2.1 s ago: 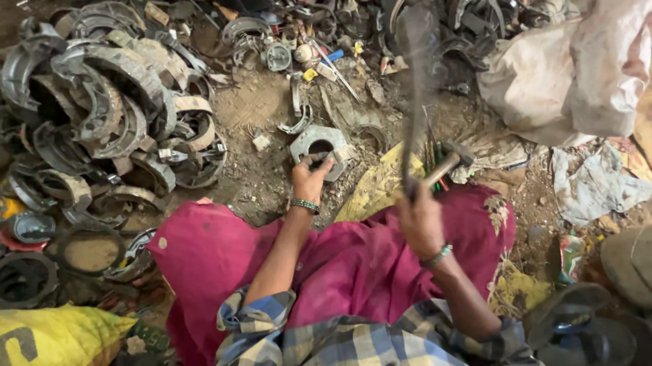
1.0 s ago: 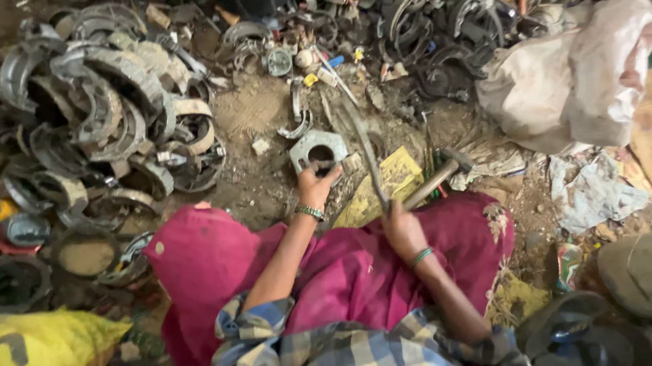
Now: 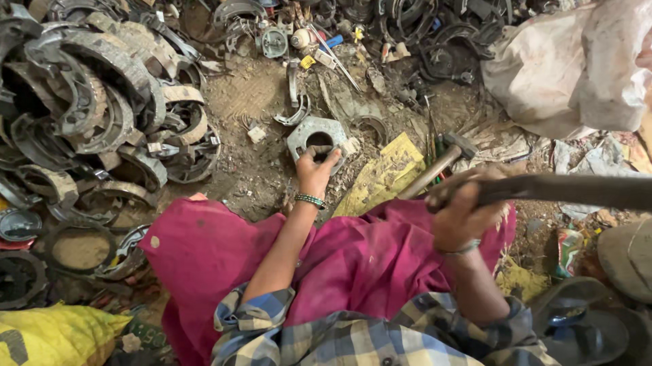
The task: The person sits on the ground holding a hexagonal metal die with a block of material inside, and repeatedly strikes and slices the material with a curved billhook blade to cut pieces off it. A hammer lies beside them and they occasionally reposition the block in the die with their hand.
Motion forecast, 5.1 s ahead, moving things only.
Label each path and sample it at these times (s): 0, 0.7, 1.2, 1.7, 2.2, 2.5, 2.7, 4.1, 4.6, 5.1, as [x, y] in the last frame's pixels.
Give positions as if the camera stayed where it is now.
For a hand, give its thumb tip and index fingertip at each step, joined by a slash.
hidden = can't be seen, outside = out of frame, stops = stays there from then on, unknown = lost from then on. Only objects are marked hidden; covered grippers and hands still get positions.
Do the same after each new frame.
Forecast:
curved billhook blade: [570, 189] [512, 164] [562, 149] [451, 81] [371, 135] [575, 164] [401, 128] [361, 144] [551, 184] [480, 90]
right hand: [452, 185]/[455, 179] [426, 182]/[428, 181] [457, 172]/[458, 167] [421, 179]/[429, 172] [385, 196]/[394, 191] [476, 174]/[473, 170] [404, 187]/[405, 189] [386, 196]/[393, 192] [436, 185]/[438, 182] [425, 176]/[430, 172]

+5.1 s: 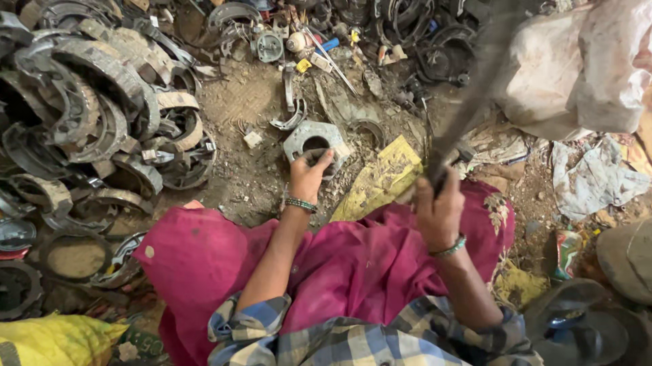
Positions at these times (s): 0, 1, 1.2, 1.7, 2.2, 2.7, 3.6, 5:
curved billhook blade: [477, 94] [357, 154] [440, 95] [364, 145] [396, 126] [570, 197] [354, 149] [369, 149]
right hand: [422, 180]/[427, 175] [376, 206]/[385, 197] [411, 188]/[421, 181] [378, 204]/[388, 196] [417, 193]/[418, 190] [468, 189]/[463, 186] [380, 196]/[388, 191] [377, 199]/[385, 191]

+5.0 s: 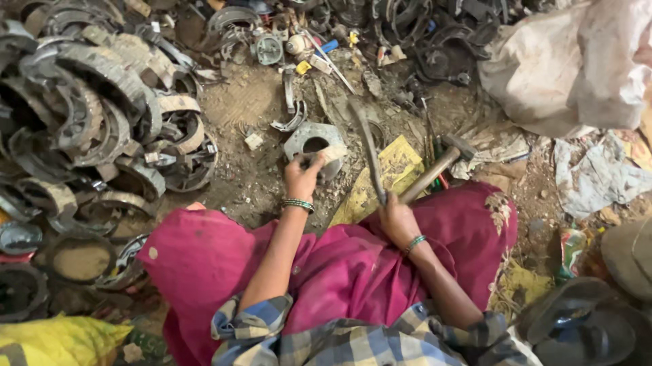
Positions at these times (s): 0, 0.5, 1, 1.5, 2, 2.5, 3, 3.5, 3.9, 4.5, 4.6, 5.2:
curved billhook blade: [370, 150] [416, 124] [380, 135] [417, 150] [413, 143] [378, 135] [374, 128] [355, 137] [350, 138] [330, 152] [332, 150] [337, 136]
left hand: [324, 156]/[320, 157] [323, 155]/[319, 157] [334, 168]/[326, 160] [333, 181]/[327, 173] [324, 177]/[324, 177] [329, 178]/[328, 171] [323, 173]/[324, 174] [317, 174]/[313, 163] [317, 172]/[316, 160] [322, 175]/[322, 154] [323, 173]/[321, 153] [316, 155]/[315, 144]
right hand: [379, 200]/[387, 192] [392, 189]/[399, 185] [376, 194]/[385, 189] [371, 194]/[383, 190] [375, 192]/[384, 188] [370, 195]/[379, 186] [367, 189]/[377, 181] [360, 191]/[371, 187] [358, 193]/[369, 190] [352, 196]/[361, 190] [352, 194]/[361, 187] [352, 188]/[360, 179]

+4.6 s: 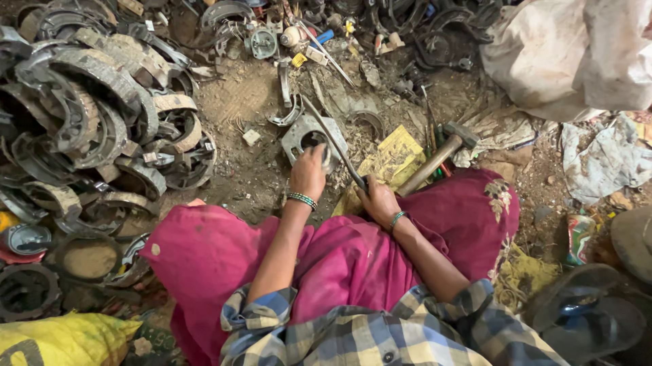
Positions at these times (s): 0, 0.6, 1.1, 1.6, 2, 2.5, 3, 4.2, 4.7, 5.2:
curved billhook blade: [333, 141] [338, 127] [322, 138] [307, 132] [301, 134] [305, 134] [352, 124] [464, 88] [367, 107] [346, 132]
curved brake shoe with tan lining: [324, 150] [323, 148] [308, 149] [296, 148] [288, 148] [287, 150] [310, 149] [330, 147] stops
left hand: [325, 165]/[323, 145] [317, 148]/[316, 137] [311, 151]/[301, 135] [300, 156]/[287, 132] [291, 155]/[279, 134] [287, 158]/[277, 138] [305, 162]/[299, 140] [321, 158]/[320, 144] stops
right hand: [355, 185]/[364, 178] [354, 179]/[362, 170] [341, 182]/[349, 177] [326, 179]/[335, 171] [318, 179]/[328, 172] [321, 186]/[329, 177] [353, 184]/[361, 171] [413, 157]/[417, 153] [375, 172]/[384, 167] [373, 175]/[379, 170]

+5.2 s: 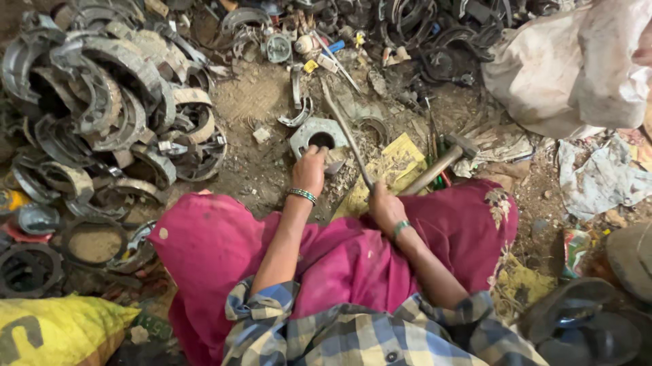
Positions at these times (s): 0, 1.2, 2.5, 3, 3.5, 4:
curved billhook blade: [350, 140] [346, 142] [372, 131] [543, 190] [456, 88] [391, 110]
right hand: [375, 184]/[381, 179] [368, 189]/[373, 185] [384, 187]/[386, 179] [419, 165]/[424, 161] [402, 161]/[412, 157] [386, 181]/[394, 176]

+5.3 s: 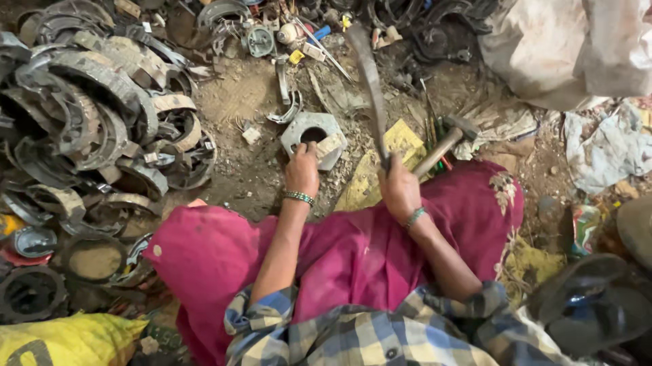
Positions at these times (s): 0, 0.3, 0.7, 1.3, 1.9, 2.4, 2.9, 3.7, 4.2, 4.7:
curved billhook blade: [374, 97] [535, 148] [417, 69] [370, 97] [388, 98] [345, 129] [544, 122] [338, 126] [506, 143] [546, 98]
right hand: [382, 167]/[392, 162] [408, 160]/[417, 154] [398, 162]/[408, 153] [379, 170]/[390, 163] [388, 169]/[401, 154] [378, 176]/[385, 169] [425, 149]/[428, 145] [364, 180]/[372, 175] [400, 163]/[406, 160] [426, 149]/[433, 145]

